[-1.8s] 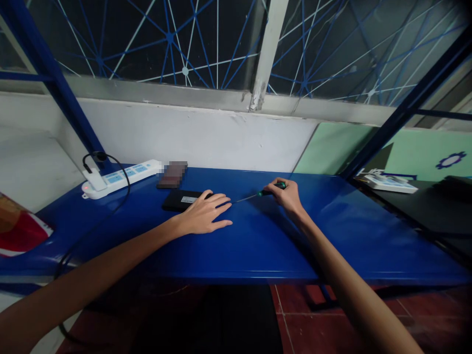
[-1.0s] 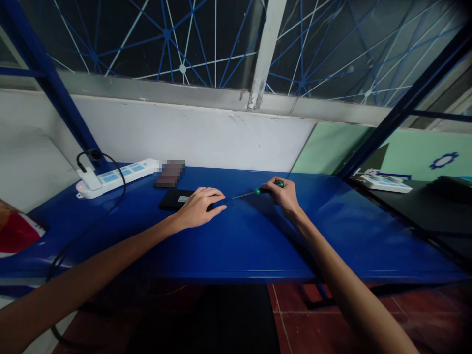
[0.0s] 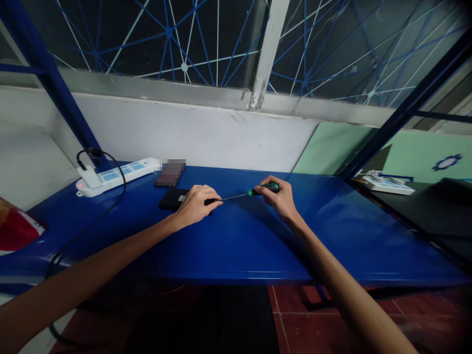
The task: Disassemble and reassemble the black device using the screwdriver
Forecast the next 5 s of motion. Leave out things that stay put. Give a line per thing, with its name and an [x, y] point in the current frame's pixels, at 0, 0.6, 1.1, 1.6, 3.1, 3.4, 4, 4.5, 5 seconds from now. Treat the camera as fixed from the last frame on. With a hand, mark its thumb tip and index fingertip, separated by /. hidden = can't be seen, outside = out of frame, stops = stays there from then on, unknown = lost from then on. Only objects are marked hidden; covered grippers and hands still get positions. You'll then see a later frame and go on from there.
black rectangular device: [184, 201] [190, 198] [192, 193] [193, 191] [189, 198] stops
green and black screwdriver: [251, 193] [254, 189] [251, 189] [248, 190] [242, 202] stops
left hand: [222, 202]/[223, 202] [215, 213]/[221, 182] [207, 205]/[214, 178] [207, 203]/[214, 176] [208, 211]/[212, 186] [209, 211]/[213, 187] [210, 211]/[215, 188] [211, 210]/[217, 190] [212, 210]/[218, 191]
right hand: [256, 187]/[262, 191] [260, 182]/[265, 188] [258, 184]/[262, 188] [255, 185]/[259, 189] [248, 196]/[253, 205] [246, 199]/[252, 203] [247, 196]/[254, 205] [246, 201]/[250, 200] [246, 200]/[249, 199]

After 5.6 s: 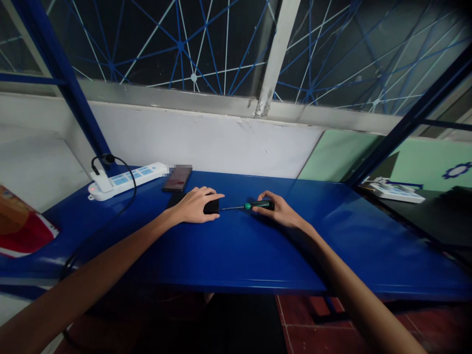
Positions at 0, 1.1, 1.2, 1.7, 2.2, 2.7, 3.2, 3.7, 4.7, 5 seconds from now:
green and black screwdriver: [248, 206] [248, 207] [248, 207] [248, 207] [248, 208] [248, 208] [248, 209] [248, 207] [265, 196] [265, 199]
left hand: [219, 216]/[225, 196] [220, 216]/[225, 196] [220, 216]/[225, 196] [219, 216]/[225, 196] [219, 216]/[226, 196] [219, 216]/[225, 196] [219, 216]/[225, 197] [219, 216]/[225, 197] [201, 210]/[214, 186] [203, 211]/[214, 180]
right hand: [254, 208]/[258, 203] [255, 204]/[262, 212] [254, 204]/[261, 212] [255, 203]/[261, 212] [255, 203]/[263, 214] [255, 204]/[258, 209] [254, 206]/[258, 208] [253, 208]/[256, 207] [269, 191]/[276, 192] [267, 194]/[275, 195]

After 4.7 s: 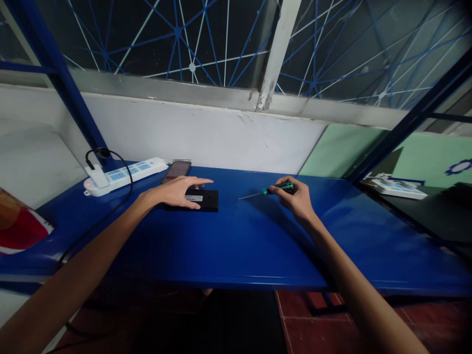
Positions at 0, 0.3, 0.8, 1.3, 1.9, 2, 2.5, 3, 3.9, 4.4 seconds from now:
black rectangular device: [193, 201] [193, 202] [188, 206] [189, 206] [190, 213] [191, 213] [200, 212] stops
left hand: [200, 206]/[213, 181] [202, 207]/[213, 175] [194, 187]/[206, 176] [206, 208]/[208, 181] [183, 195]/[210, 190] [181, 202]/[211, 196] [184, 218]/[197, 197] [193, 219]/[192, 199] [231, 205]/[228, 205] [230, 204]/[229, 206]

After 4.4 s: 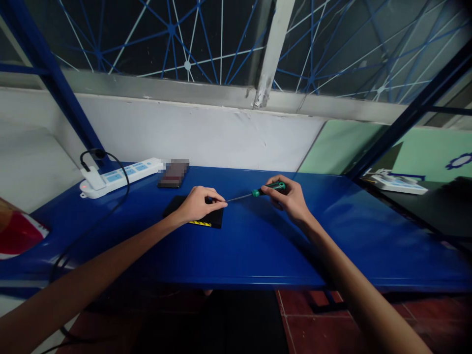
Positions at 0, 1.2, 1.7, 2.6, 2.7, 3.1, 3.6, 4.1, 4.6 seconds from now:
left hand: [228, 204]/[227, 205] [228, 203]/[228, 204] [229, 205]/[228, 206] [218, 222]/[230, 191] [219, 222]/[229, 192] [219, 224]/[229, 198] [221, 222]/[227, 197] [221, 227]/[230, 199] [221, 229]/[230, 196]
right hand: [262, 187]/[269, 188] [264, 186]/[271, 187] [264, 189]/[270, 186] [264, 188]/[269, 187] [263, 188]/[269, 187] [263, 188]/[268, 187] [259, 189]/[270, 202] [259, 195]/[265, 205] [259, 197]/[265, 205]

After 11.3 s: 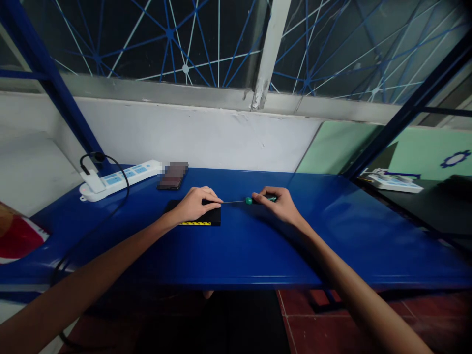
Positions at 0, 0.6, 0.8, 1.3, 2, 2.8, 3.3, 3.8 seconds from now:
black rectangular device: [192, 212] [192, 212] [193, 212] [193, 213] [197, 197] [196, 198] [194, 203] [192, 206]
green and black screwdriver: [249, 201] [248, 200] [250, 200] [258, 195] [253, 197] [253, 199] [250, 196] [248, 206]
left hand: [222, 205]/[225, 203] [223, 204]/[228, 195] [226, 215]/[230, 191] [224, 230]/[227, 192] [221, 207]/[222, 175] [222, 206]/[223, 178] [222, 212]/[223, 185] [221, 217]/[224, 191]
right hand: [254, 194]/[259, 203] [252, 195]/[258, 203] [253, 195]/[259, 202] [262, 190]/[268, 198] [258, 191]/[263, 199] [257, 195]/[262, 200] [257, 199]/[257, 189] [253, 202]/[256, 203]

